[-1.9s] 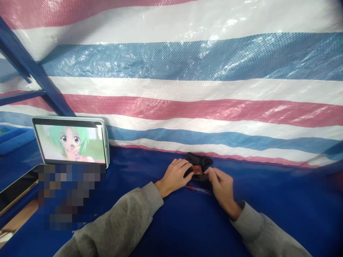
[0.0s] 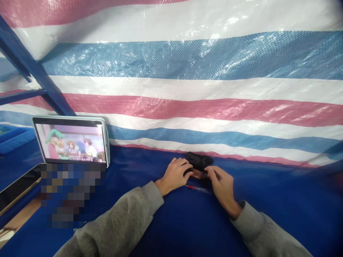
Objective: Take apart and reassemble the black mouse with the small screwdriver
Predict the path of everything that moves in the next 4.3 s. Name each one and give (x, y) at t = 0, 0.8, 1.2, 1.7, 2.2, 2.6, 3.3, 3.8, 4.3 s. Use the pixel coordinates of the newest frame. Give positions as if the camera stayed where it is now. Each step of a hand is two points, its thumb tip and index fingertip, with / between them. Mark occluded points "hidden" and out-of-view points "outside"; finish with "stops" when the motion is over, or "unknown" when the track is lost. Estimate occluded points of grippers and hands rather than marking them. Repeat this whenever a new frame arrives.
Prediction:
black computer mouse body: (197, 175) (197, 176) (196, 175) (196, 174) (198, 175) (198, 173) (197, 173) (197, 172) (197, 166)
black mouse top shell: (199, 160) (201, 161) (202, 164) (200, 166) (200, 168) (198, 169) (197, 170) (197, 170) (197, 167)
left hand: (192, 171)/(193, 167) (193, 172)/(193, 168) (192, 169)/(193, 153) (194, 171)/(193, 155) (197, 184)/(194, 154) (194, 181)/(193, 153) (193, 181)/(193, 154) (193, 181)/(193, 156) (192, 165)/(189, 156)
right hand: (210, 168)/(206, 172) (209, 165)/(209, 164) (213, 167)/(213, 164) (211, 167)/(210, 161) (202, 174)/(204, 160) (200, 176)/(201, 163) (199, 177)/(196, 165) (199, 177)/(195, 165) (205, 170)/(203, 161)

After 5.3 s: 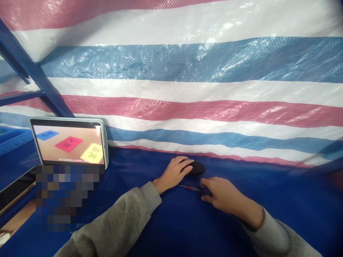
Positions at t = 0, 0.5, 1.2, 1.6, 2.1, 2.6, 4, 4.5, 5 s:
small screwdriver with clear and red handle: (195, 188) (200, 167) (200, 155) (200, 154) (200, 150) (178, 160) (197, 151) stops
left hand: (191, 167)/(195, 161) (180, 156)/(187, 159) (189, 164)/(189, 163) (188, 164)/(188, 164) (184, 166)/(191, 164) (192, 184)/(201, 183) (187, 162)/(186, 162) (183, 159)/(184, 160) (182, 159)/(183, 158)
right hand: (204, 195)/(203, 190) (201, 164)/(200, 168) (201, 153)/(201, 156) (203, 152)/(202, 155) (204, 144)/(204, 146) (183, 161)/(179, 157) (206, 148)/(202, 148) stops

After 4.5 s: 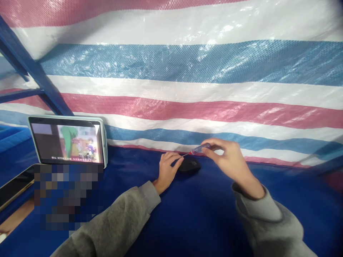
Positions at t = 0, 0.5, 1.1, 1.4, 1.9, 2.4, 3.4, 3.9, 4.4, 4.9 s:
small screwdriver with clear and red handle: (197, 151) (197, 151) (197, 151) (206, 146) (212, 149) (209, 149) (211, 150) (208, 151) (207, 154) (210, 156)
left hand: (183, 159)/(183, 159) (181, 159)/(183, 157) (184, 160)/(183, 154) (194, 174)/(193, 163) (187, 173)/(193, 164) (193, 172)/(189, 156) (189, 173)/(196, 165) stops
right hand: (204, 149)/(201, 148) (204, 149)/(203, 148) (203, 143)/(206, 148) (212, 136)/(214, 142) (211, 142)/(213, 148) (209, 142)/(210, 147) (210, 143)/(212, 149) (205, 145)/(208, 151) (206, 147)/(209, 152) (205, 145)/(210, 154)

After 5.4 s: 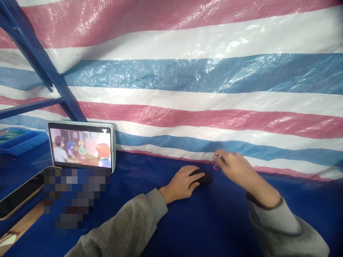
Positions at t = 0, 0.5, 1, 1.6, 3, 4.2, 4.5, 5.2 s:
black computer mouse body: (202, 177) (209, 184) (208, 182) (207, 181) stops
small screwdriver with clear and red handle: (218, 163) (226, 172) (227, 169) (224, 168) (224, 169) (224, 171) (222, 171) (226, 170)
left hand: (199, 184)/(205, 175) (206, 193)/(213, 182) (205, 190)/(210, 180) (204, 189)/(209, 179) (203, 189)/(209, 179) stops
right hand: (215, 157)/(215, 161) (224, 164)/(223, 168) (224, 161)/(224, 165) (225, 160)/(223, 163) (223, 163)/(225, 168) (225, 166)/(220, 165) (220, 164)/(218, 165) (228, 165)/(222, 167)

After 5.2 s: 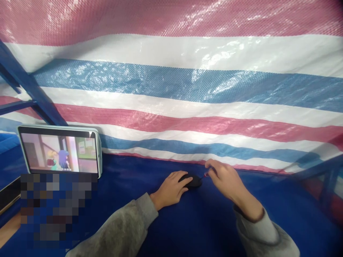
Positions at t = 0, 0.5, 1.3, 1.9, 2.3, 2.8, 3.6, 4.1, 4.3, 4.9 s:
black computer mouse body: (191, 181) (190, 183) (191, 182) (191, 181) (189, 179) (183, 177) stops
small screwdriver with clear and red handle: (208, 172) (206, 173) (206, 172) (205, 169) (206, 171) (200, 185) (196, 205) stops
left hand: (187, 189)/(193, 179) (187, 189)/(193, 180) (188, 190)/(194, 180) (188, 190)/(193, 180) (184, 189)/(191, 176) (182, 178)/(183, 171) (181, 177)/(182, 169) (179, 177)/(181, 174) stops
right hand: (210, 168)/(206, 169) (208, 167)/(204, 167) (205, 166)/(205, 167) (198, 167)/(203, 168) (204, 164)/(208, 170) (197, 177)/(199, 171) (189, 182)/(188, 170) stops

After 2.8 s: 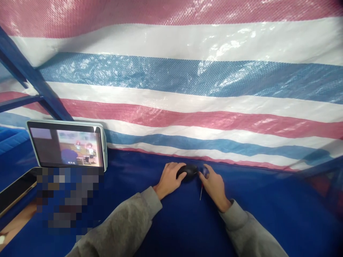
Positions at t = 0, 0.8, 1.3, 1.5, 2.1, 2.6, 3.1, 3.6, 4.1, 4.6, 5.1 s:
small screwdriver with clear and red handle: (203, 179) (200, 199) (200, 199) (200, 199) (200, 199) (200, 199) (200, 199) (200, 199) (202, 186) (208, 156) (204, 159)
right hand: (200, 172)/(203, 167) (192, 177)/(192, 165) (192, 176)/(191, 167) (192, 176)/(191, 166) (191, 176)/(191, 166) (191, 176)/(191, 167) (192, 176)/(191, 166) (192, 178)/(192, 164) (201, 171)/(198, 166) (207, 152)/(209, 143) (202, 159)/(200, 153)

